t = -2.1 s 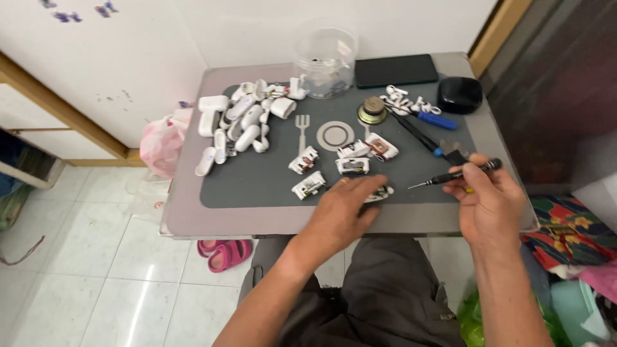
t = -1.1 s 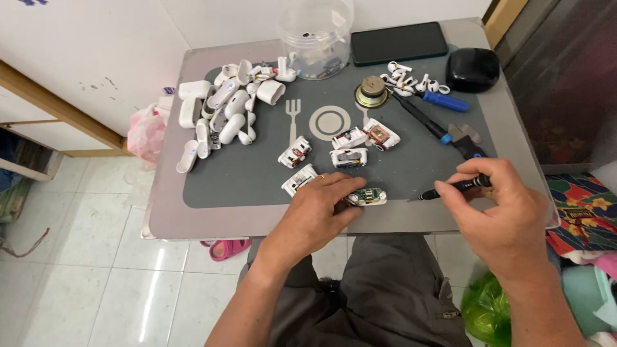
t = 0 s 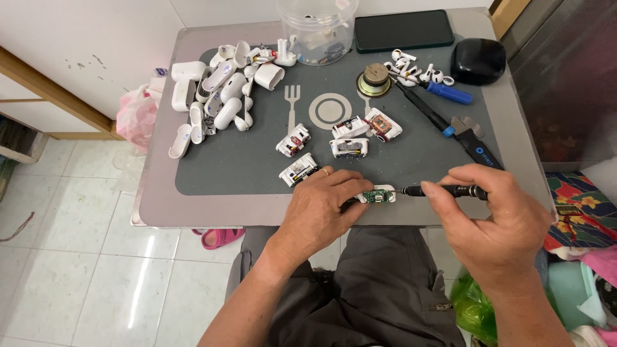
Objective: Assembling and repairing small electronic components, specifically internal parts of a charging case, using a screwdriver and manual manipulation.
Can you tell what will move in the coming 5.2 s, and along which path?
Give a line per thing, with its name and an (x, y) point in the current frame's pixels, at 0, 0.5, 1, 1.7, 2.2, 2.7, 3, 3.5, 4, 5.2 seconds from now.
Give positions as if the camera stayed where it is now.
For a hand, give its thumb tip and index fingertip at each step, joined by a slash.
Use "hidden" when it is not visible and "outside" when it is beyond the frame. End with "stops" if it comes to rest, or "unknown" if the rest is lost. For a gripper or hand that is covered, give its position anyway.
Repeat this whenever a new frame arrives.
black precision screwdriver: (443, 191) (442, 197) (439, 200) (439, 200) (423, 198) (441, 194) (441, 195) (444, 197) (442, 200) (413, 199)
right hand: (429, 180)/(456, 171) (430, 183)/(456, 179) (430, 186)/(451, 183) (430, 185)/(457, 181) (410, 188)/(435, 183) (429, 181)/(455, 173) (428, 183)/(450, 176) (434, 182)/(455, 179) (431, 185)/(453, 183) (403, 188)/(424, 184)

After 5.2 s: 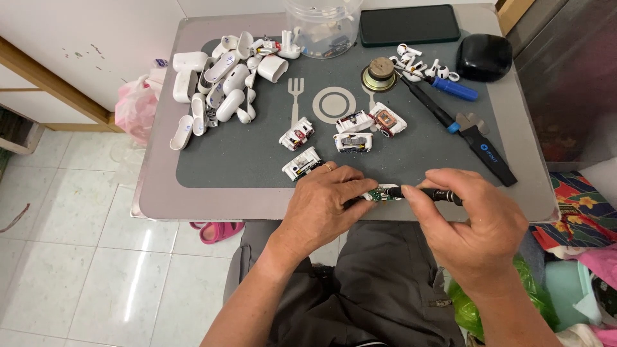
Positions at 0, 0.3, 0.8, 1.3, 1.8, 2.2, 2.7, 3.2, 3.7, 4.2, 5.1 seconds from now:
black precision screwdriver: (418, 194) (418, 193) (393, 183) (384, 173) (389, 174) (392, 174) (392, 175) (390, 175) (394, 174) (386, 170) (387, 170)
left hand: (375, 201)/(377, 183) (375, 200)/(376, 182) (375, 201)/(373, 188) (375, 200)/(364, 198) (373, 199)/(364, 196) (372, 196)/(366, 191) stops
right hand: (409, 183)/(430, 179) (409, 182)/(428, 176) (381, 180)/(378, 167) (377, 170)/(359, 150) (377, 163)/(379, 161) (388, 159)/(387, 158) (389, 159)/(388, 162) (383, 160)/(386, 161) (387, 158)/(395, 157) (371, 155)/(379, 163) (376, 174)/(362, 138)

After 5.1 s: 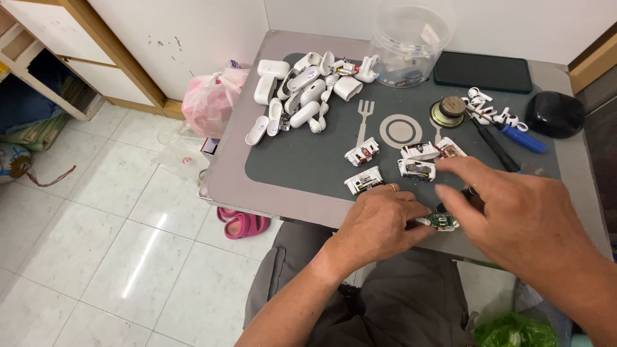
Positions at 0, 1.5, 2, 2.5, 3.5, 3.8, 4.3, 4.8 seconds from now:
left hand: (432, 227)/(427, 213) (436, 221)/(433, 215) (435, 219)/(434, 219) (438, 220)/(433, 215) (432, 220)/(424, 210) (432, 220)/(427, 206) (434, 222)/(430, 203) (431, 222)/(416, 221)
right hand: (444, 202)/(436, 165) (454, 188)/(451, 171) (458, 195)/(434, 162) (450, 208)/(421, 159) (441, 189)/(434, 162) (439, 192)/(431, 170) (443, 201)/(417, 166) (450, 200)/(421, 158)

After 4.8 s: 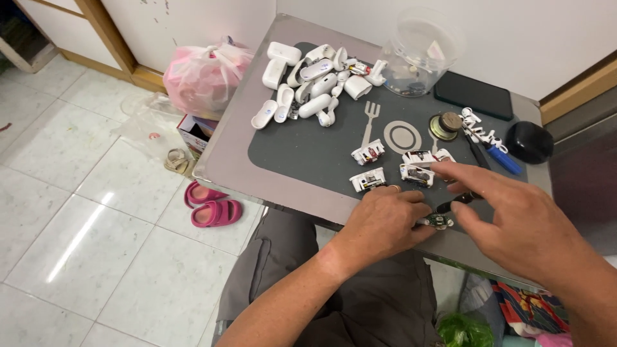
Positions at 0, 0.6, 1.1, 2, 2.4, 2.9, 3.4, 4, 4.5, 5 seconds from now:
right hand: (455, 206)/(430, 164) (458, 202)/(429, 161) (457, 197)/(438, 165) (466, 212)/(437, 159) (452, 196)/(450, 168) (451, 207)/(444, 161) (463, 207)/(437, 166) (460, 204)/(438, 161) (463, 207)/(441, 159) (472, 201)/(449, 162)

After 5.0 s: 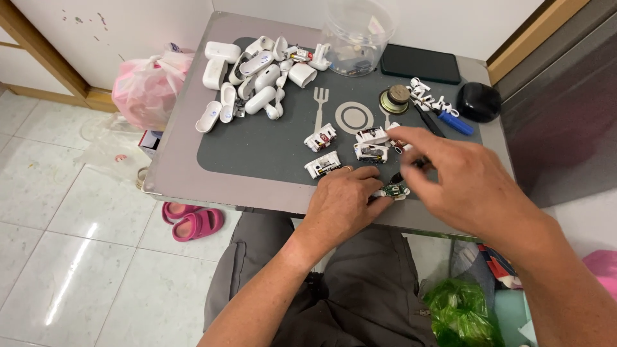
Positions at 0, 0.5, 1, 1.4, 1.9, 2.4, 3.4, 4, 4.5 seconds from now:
black precision screwdriver: (411, 170) (411, 170) (409, 170) (411, 170) (414, 170) (420, 170) (434, 174) (456, 183) (479, 185)
left hand: (389, 195)/(371, 197) (389, 194)/(372, 195) (388, 196)/(372, 195) (390, 195)/(376, 193) (389, 196)/(378, 189) (390, 197)/(380, 190) (394, 196)/(386, 167) (408, 181)/(399, 184) (402, 84)/(396, 89)
right hand: (414, 169)/(388, 134) (409, 166)/(391, 140) (402, 170)/(390, 139) (414, 181)/(384, 138) (421, 181)/(388, 136) (419, 177)/(393, 136) (436, 173)/(426, 136) (476, 172)/(472, 156) (500, 179)/(498, 168)

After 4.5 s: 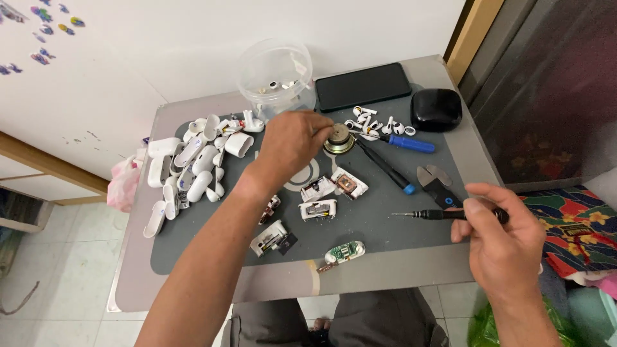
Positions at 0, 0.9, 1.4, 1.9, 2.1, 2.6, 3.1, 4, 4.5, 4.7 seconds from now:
black precision screwdriver: (451, 215) hidden hidden hidden (447, 242) (427, 224) (395, 304) (394, 296) (404, 293) (404, 291)
white charging case inner housing: (345, 253) (345, 253) (345, 253) (345, 253) (345, 253) (348, 257) (351, 239) (353, 236) (362, 237) (361, 237)
small green circuit board: (343, 252) (343, 252) (343, 252) (343, 252) (343, 252) (347, 256) (339, 238) (323, 232) (278, 270) hidden
left hand: (332, 126)/(330, 131) (220, 237)/(226, 234) unknown

